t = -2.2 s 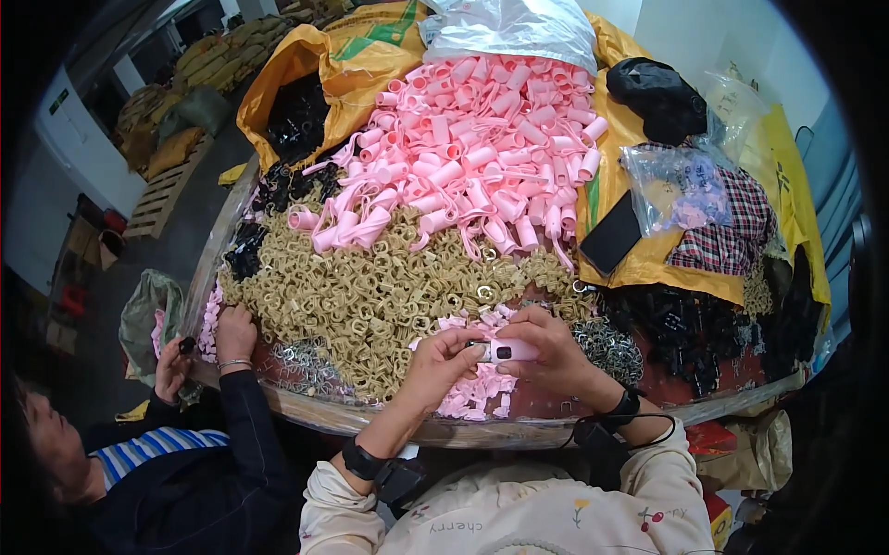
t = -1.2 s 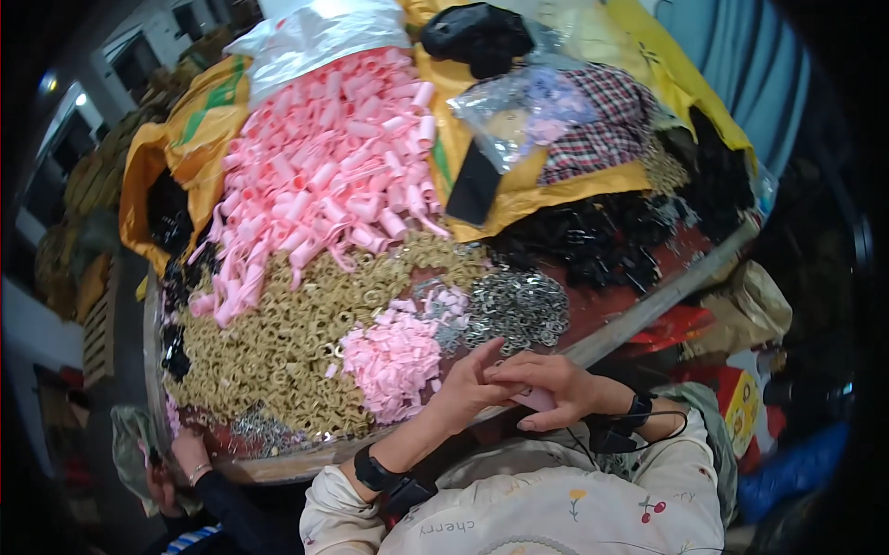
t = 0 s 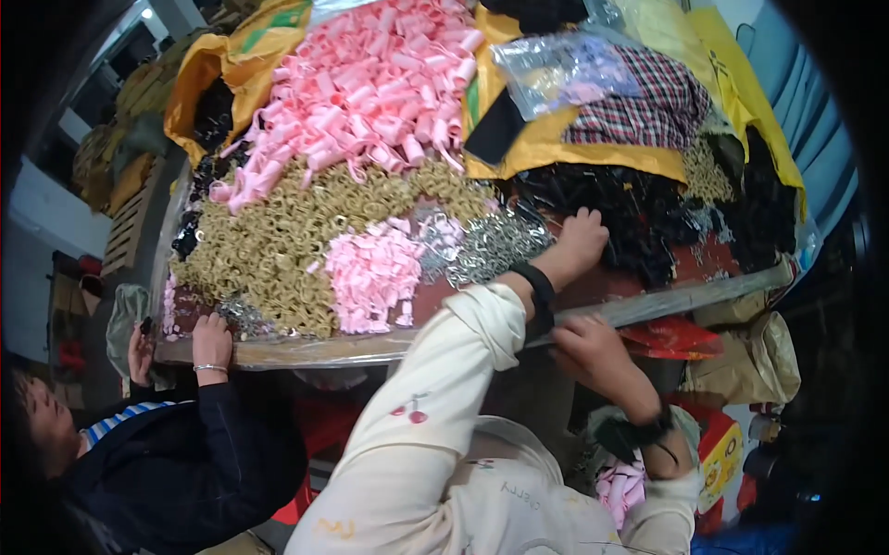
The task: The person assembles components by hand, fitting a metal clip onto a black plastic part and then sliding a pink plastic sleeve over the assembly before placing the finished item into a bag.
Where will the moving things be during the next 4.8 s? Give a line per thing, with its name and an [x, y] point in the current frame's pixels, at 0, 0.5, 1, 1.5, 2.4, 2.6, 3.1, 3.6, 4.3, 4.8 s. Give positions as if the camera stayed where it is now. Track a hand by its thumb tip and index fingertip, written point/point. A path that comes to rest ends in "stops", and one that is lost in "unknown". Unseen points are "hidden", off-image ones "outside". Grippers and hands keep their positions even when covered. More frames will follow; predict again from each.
black plastic part: hidden hidden [455, 200] [387, 275] [375, 249] [390, 251] [409, 256] [419, 259] [421, 261] [427, 268]
left hand: [596, 246]/[597, 238] [632, 236]/[626, 213] [468, 219]/[468, 199] [409, 283]/[408, 275] [391, 247]/[392, 252] [409, 250]/[410, 257] [427, 254]/[427, 264] [438, 259]/[436, 267] [441, 264]/[439, 262] [443, 272]/[435, 267]
right hand: [560, 353]/[561, 340] [472, 291]/[463, 250] [438, 285]/[437, 278] [418, 265]/[413, 256] [392, 247]/[387, 240] [413, 252]/[408, 243] [431, 266]/[433, 269] [440, 266]/[442, 269] [450, 253]/[446, 258] [442, 261]/[446, 272]

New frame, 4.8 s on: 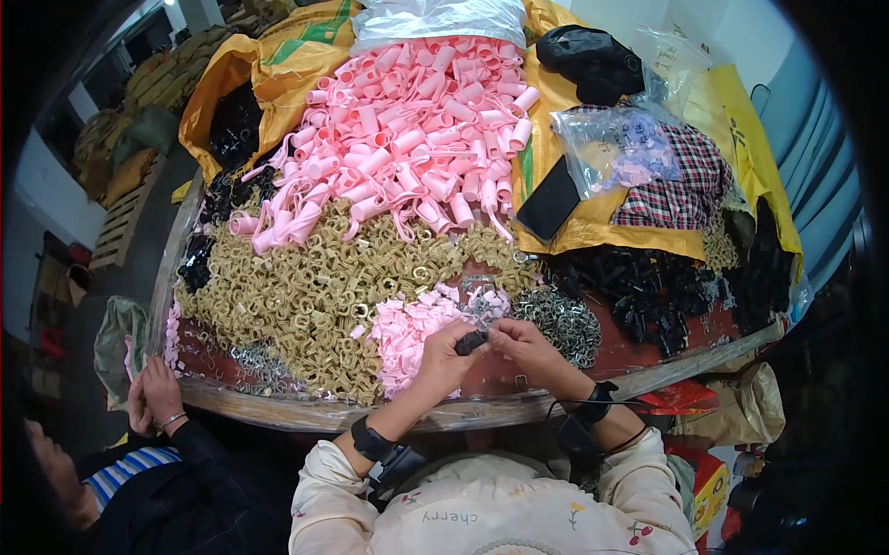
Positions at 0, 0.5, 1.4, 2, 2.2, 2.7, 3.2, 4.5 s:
black plastic part: [471, 341] [459, 338] [479, 350] [481, 358] [485, 361] [470, 337] [488, 347] [518, 339]
metal clip: hidden hidden hidden hidden hidden hidden [552, 316] [530, 342]
left hand: [487, 346]/[480, 340] [480, 340]/[478, 342] [470, 349]/[488, 342] [472, 363]/[486, 356] [480, 366]/[492, 358] [459, 342]/[474, 337] [475, 351]/[488, 346] [505, 339]/[518, 337]
right hand: [491, 337]/[492, 347] [511, 324]/[513, 319] [497, 361]/[498, 355] [487, 373]/[491, 369] [493, 375]/[497, 371] [541, 331]/[542, 327] [557, 322]/[562, 323] [537, 342]/[534, 342]

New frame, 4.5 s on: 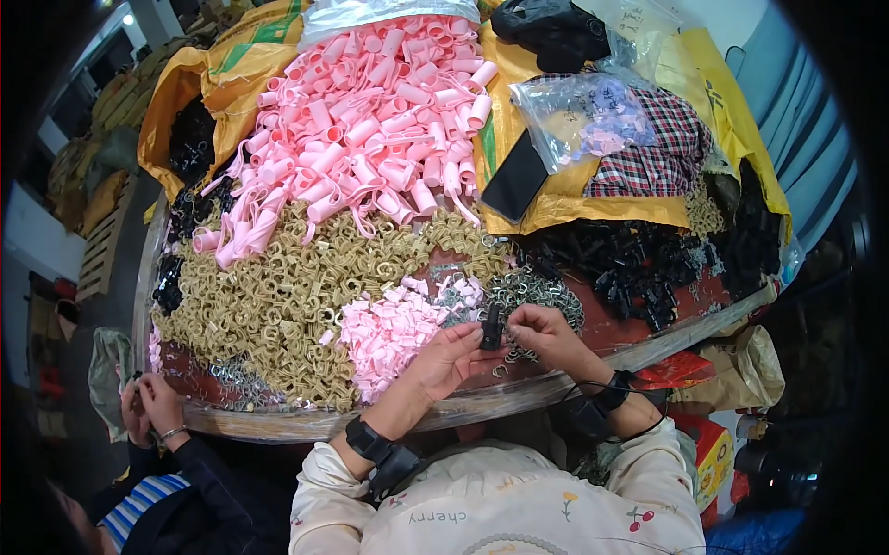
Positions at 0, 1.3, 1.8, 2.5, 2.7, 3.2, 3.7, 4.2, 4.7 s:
black plastic part: [492, 329] [445, 358] [386, 289] [413, 297] [421, 302] [429, 317] [430, 318] [406, 324] [393, 325]
tan plastic ring: hidden hidden hidden [437, 293] [437, 295] [429, 317] [428, 318] [412, 326] [398, 334]
left hand: [477, 331]/[492, 326] [438, 367]/[447, 355] [381, 298]/[387, 292] [408, 309]/[419, 298] [412, 312]/[421, 302] [415, 324]/[428, 318] [415, 325]/[430, 320] [413, 332]/[406, 324] [404, 340]/[398, 325]
right hand: [513, 330]/[510, 330] [453, 369]/[460, 362] [429, 266]/[429, 258] [439, 292]/[440, 296] [445, 289]/[444, 299] [433, 319]/[432, 323] [433, 314]/[431, 309] [459, 352]/[453, 344] [443, 354]/[444, 352]

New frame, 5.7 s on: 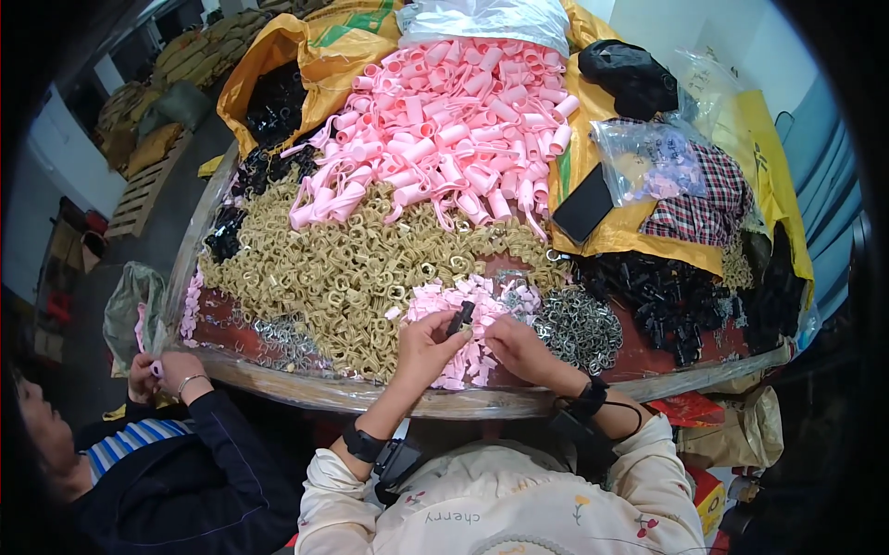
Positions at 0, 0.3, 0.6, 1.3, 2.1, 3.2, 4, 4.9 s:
black plastic part: [460, 321] [475, 319] [483, 315] [505, 315] [515, 256] [514, 301] [533, 325] hidden
pink plastic sleeve with strap: [525, 196] [525, 196] [525, 196] [525, 196] [525, 196] [540, 303] [547, 330] [665, 450]
left hand: [467, 334]/[460, 317] [474, 334]/[474, 320] [485, 335]/[487, 319] [493, 329]/[498, 323] [508, 266]/[503, 254] [511, 298]/[512, 290] [533, 340]/[533, 314] [651, 449]/[662, 397]
right hand: [488, 342]/[489, 339] [502, 326]/[499, 331] [507, 319]/[503, 323] [508, 337]/[512, 342] [551, 267]/[555, 254] [531, 316]/[539, 291] [540, 346]/[545, 315] [648, 464]/[669, 429]

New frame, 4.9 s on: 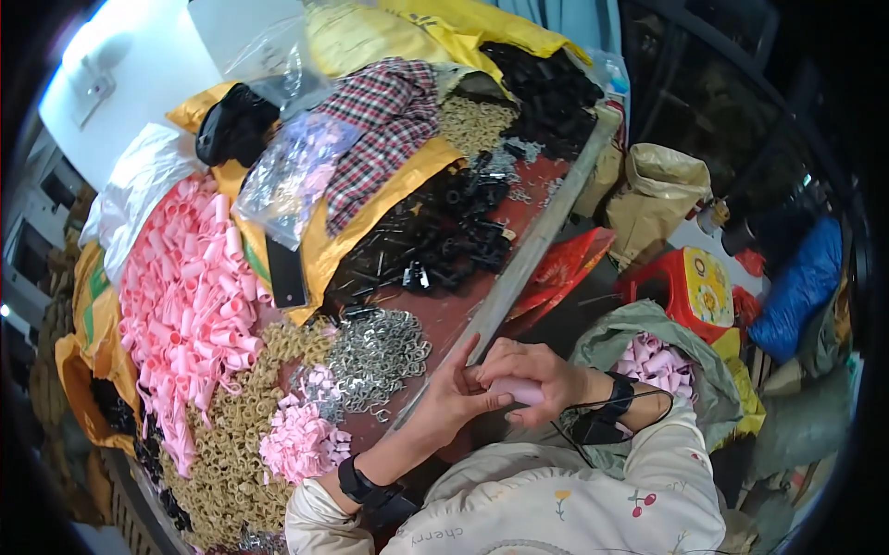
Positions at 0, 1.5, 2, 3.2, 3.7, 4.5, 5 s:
black plastic part: hidden [417, 291] [296, 376] [323, 432] [325, 432] [344, 429] [346, 426]
left hand: [510, 395]/[485, 333] [419, 297]/[410, 285] [299, 380]/[306, 382] [338, 424]/[338, 424] [325, 430]/[332, 420] [345, 438]/[351, 422] [352, 438]/[358, 425]
right hand: [513, 417]/[490, 380] [425, 275]/[420, 276] [402, 373]/[395, 368] [335, 419]/[333, 418] [342, 422]/[337, 418] [356, 436]/[350, 434] [359, 433]/[351, 430]

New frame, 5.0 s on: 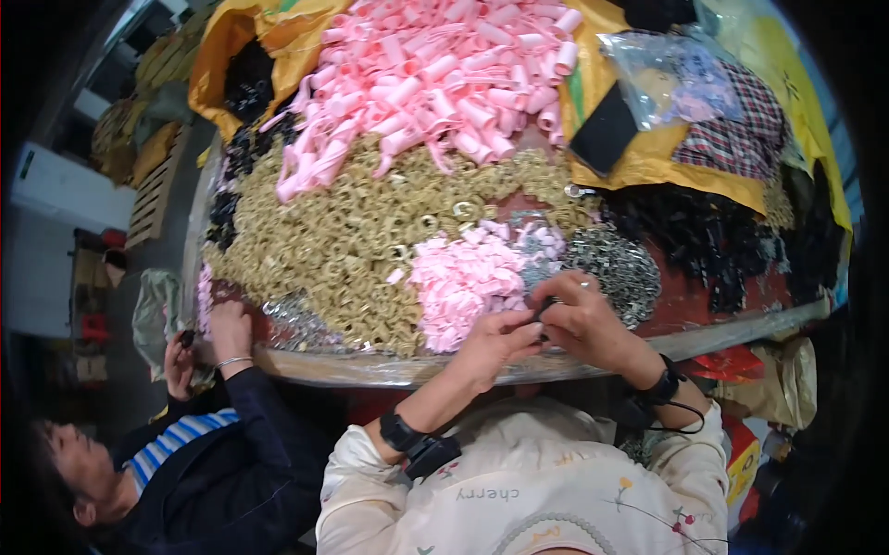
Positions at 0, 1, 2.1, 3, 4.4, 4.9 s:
black plastic part: [543, 311] [498, 298] [528, 289] [529, 283] [528, 308] [531, 316]
metal clip: hidden hidden [548, 302] [559, 288] hidden hidden
left hand: [535, 326]/[542, 317] [487, 306]/[504, 297] [514, 299]/[531, 289] [516, 291]/[534, 283] [507, 318]/[525, 306] [517, 328]/[530, 315]
right hand: [553, 331]/[554, 324] [570, 291]/[573, 287] [551, 314]/[556, 304] [569, 290]/[571, 289] [549, 324]/[554, 316] [545, 336]/[549, 330]

